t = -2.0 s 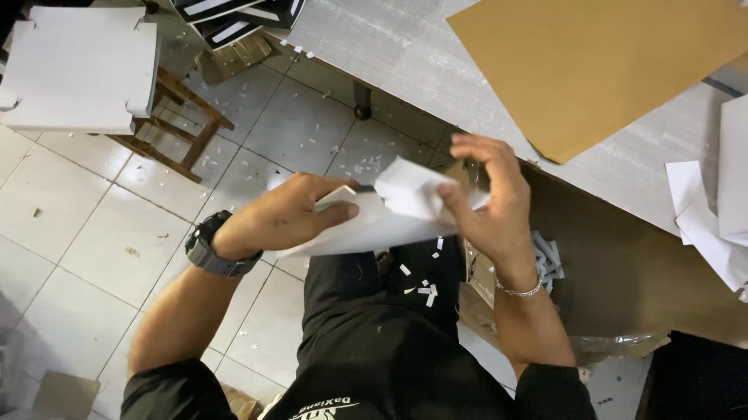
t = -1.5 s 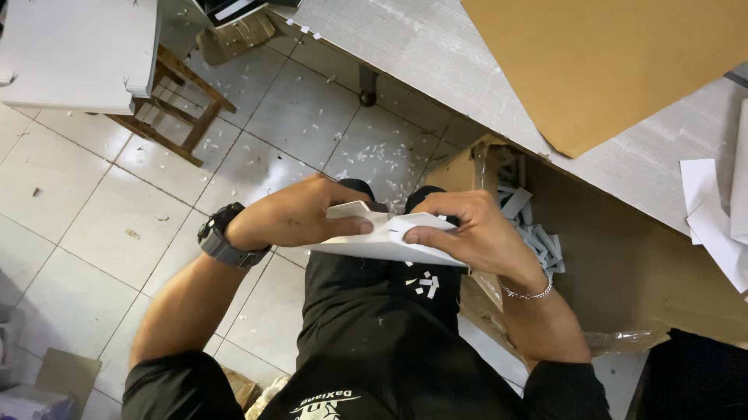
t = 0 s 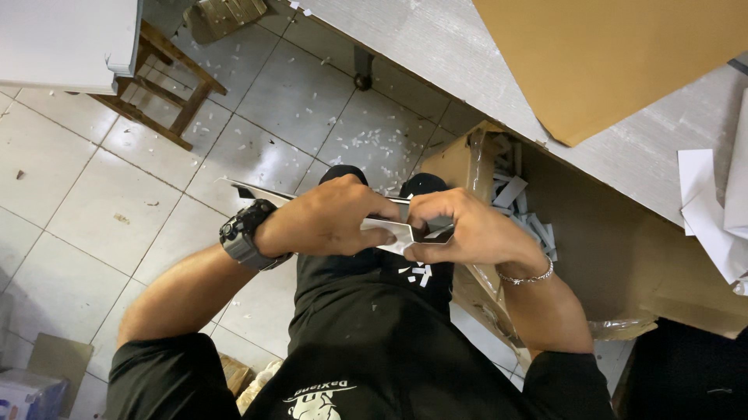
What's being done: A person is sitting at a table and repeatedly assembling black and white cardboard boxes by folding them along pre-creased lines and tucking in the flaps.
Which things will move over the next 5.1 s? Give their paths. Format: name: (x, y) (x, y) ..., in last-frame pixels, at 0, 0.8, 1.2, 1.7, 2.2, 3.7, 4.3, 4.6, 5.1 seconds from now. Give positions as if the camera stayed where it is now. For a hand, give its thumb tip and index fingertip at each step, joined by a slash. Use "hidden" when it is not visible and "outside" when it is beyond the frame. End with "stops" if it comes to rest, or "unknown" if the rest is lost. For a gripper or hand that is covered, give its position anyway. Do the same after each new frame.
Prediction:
black and white cardboard box blank: (368, 224) (386, 224) (388, 226) (378, 240) (378, 237) (366, 174) (389, 208) (368, 226) (373, 240)
left hand: (394, 238)/(398, 231) (390, 227)/(396, 211) (404, 239)/(405, 221) (399, 237)/(404, 218) (410, 231)/(404, 206) (269, 162)/(294, 115) (393, 174)/(407, 155) (400, 176)/(405, 158) (402, 181)/(409, 171)
right hand: (405, 254)/(421, 249) (422, 222)/(419, 223) (416, 224)/(420, 226) (422, 221)/(431, 226) (415, 217)/(425, 221) (478, 141)/(483, 108) (439, 155)/(440, 140) (426, 164)/(427, 155) (419, 156)/(421, 158)

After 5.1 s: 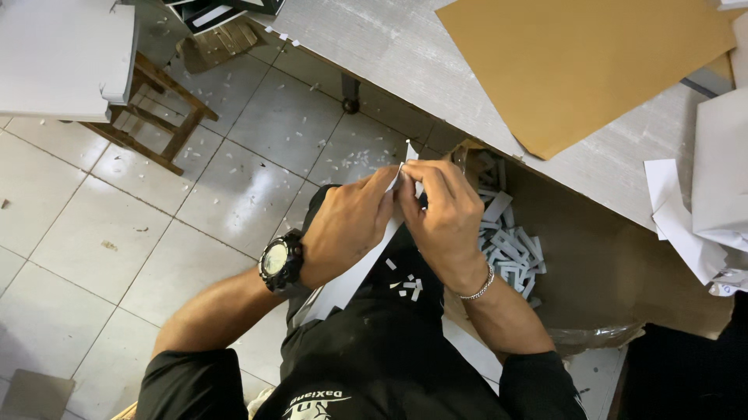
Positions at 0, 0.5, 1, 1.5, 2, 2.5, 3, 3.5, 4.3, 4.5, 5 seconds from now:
black and white cardboard box blank: (362, 251) (373, 213) (373, 238) (359, 244) (362, 229) (364, 217) (381, 210) (372, 203) (365, 206) (364, 205) (359, 215)
left hand: (388, 194)/(394, 185) (357, 194)/(363, 176) (372, 213)/(378, 198) (378, 210)/(391, 199) (374, 206)/(389, 195) (379, 198)/(391, 189) (402, 209)/(411, 184) (404, 209)/(407, 189) (412, 216)/(416, 197) (412, 213)/(417, 198) (399, 193)/(401, 199)
right hand: (403, 170)/(404, 172) (467, 184)/(466, 202) (407, 200)/(405, 193) (407, 202)/(405, 200) (405, 213)/(397, 213) (402, 244)/(404, 196) (420, 193)/(427, 190) (419, 208)/(418, 189) (421, 213)/(423, 195) (422, 212)/(424, 194) (405, 216)/(413, 198)

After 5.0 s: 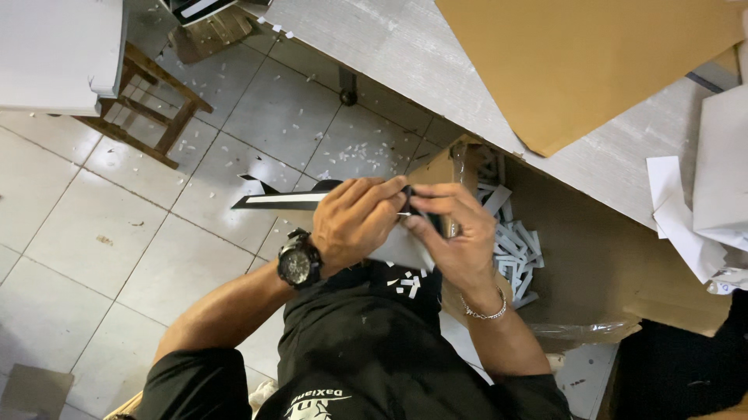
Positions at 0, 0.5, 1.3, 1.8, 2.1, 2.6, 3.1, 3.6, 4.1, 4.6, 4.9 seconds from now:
black and white cardboard box blank: (356, 216) (389, 199) (404, 226) (398, 235) (397, 237) (397, 240) (401, 239) (399, 240) (399, 244) (412, 239) (410, 239)
left hand: (397, 193)/(399, 200) (282, 128)/(281, 125) (441, 186)/(449, 161) (447, 187)/(456, 160) (447, 189)/(456, 161) (442, 197)/(455, 164) (449, 203)/(458, 164) (446, 201)/(455, 169) (442, 197)/(442, 183) (456, 195)/(456, 183) (456, 195)/(455, 183)
right hand: (403, 218)/(411, 199) (492, 216)/(505, 173) (478, 176)/(490, 163) (455, 168)/(457, 166) (458, 168)/(458, 168) (455, 172)/(458, 175) (461, 173)/(462, 173) (468, 179)/(471, 179) (450, 189)/(452, 190) (452, 180)/(455, 181) (456, 178)/(458, 179)

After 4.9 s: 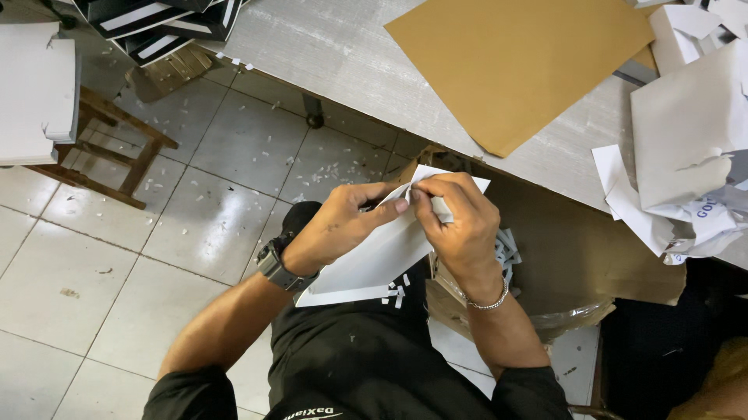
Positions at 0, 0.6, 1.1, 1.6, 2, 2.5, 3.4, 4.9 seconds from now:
left hand: (419, 201)/(418, 190) (417, 201)/(416, 191) (412, 196)/(414, 185) (416, 198)/(420, 185) (414, 200)/(419, 195) (407, 205)/(412, 207) (403, 206)/(415, 193) (408, 197)/(423, 166)
right hand: (417, 185)/(419, 186) (413, 187)/(417, 192) (437, 190)/(437, 187) (417, 182)/(419, 183) (422, 184)/(425, 187) (423, 190)/(424, 194) (422, 188)/(424, 183) (427, 170)/(431, 171)

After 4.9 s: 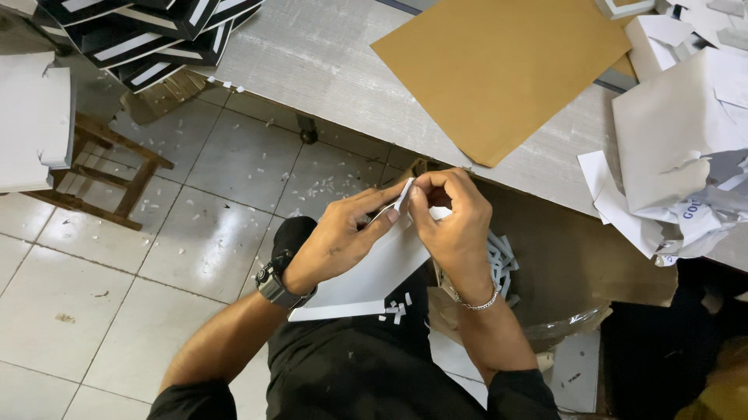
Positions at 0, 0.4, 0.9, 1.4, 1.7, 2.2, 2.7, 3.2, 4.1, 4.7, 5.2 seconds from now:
black and white cardboard box blank: (374, 262) (385, 262) (398, 256) (376, 258) (375, 257) (387, 252) (387, 262) (380, 266) (380, 264) (376, 264) (372, 258)
left hand: (398, 212)/(412, 181) (398, 206)/(414, 180) (396, 207)/(412, 180) (356, 200)/(364, 181) (359, 199)/(370, 183) (384, 240)/(387, 213) (389, 242)/(382, 225) (389, 248)/(364, 221) (394, 239)/(395, 214) (389, 238)/(366, 207) (382, 243)/(363, 218)
right hand: (416, 184)/(419, 185) (416, 209)/(420, 212) (433, 198)/(443, 167) (399, 186)/(404, 184) (401, 184)/(404, 184) (403, 197)/(400, 194) (399, 208)/(390, 202) (398, 218)/(383, 214) (400, 207)/(393, 186) (413, 195)/(385, 190) (387, 226)/(373, 216)

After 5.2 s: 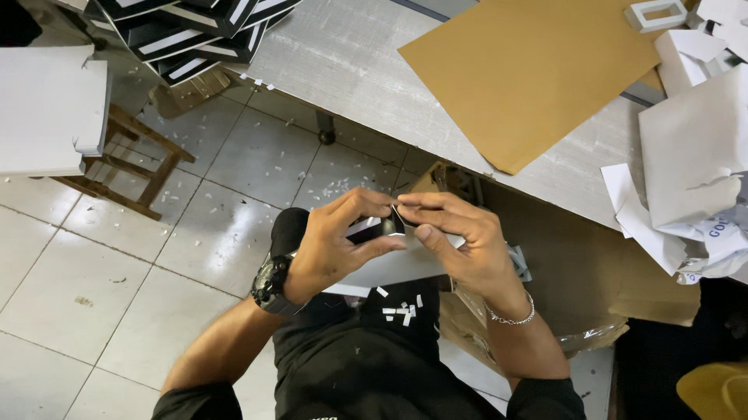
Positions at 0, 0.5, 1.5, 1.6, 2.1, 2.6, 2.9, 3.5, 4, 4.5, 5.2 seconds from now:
black and white cardboard box blank: (395, 254) (388, 245) (386, 277) (384, 277) (371, 243) (397, 243) (401, 253) (400, 254) (397, 249) (394, 249) (379, 233)
left hand: (405, 241)/(387, 215) (403, 253)/(386, 224) (406, 245)/(390, 219) (407, 242)/(393, 217) (310, 189)/(315, 158) (308, 196)/(323, 185) (390, 217)/(409, 190) (401, 207)/(424, 172) (398, 209)/(421, 174) (395, 211)/(419, 176) (349, 221)/(389, 191)
right hand: (413, 223)/(398, 213) (401, 242)/(397, 225) (388, 239)/(397, 226) (385, 240)/(401, 223) (449, 194)/(482, 160) (473, 167)/(474, 149) (432, 181)/(447, 156) (430, 173)/(430, 172) (430, 175)/(430, 176) (426, 176)/(427, 179) (442, 275)/(443, 281)

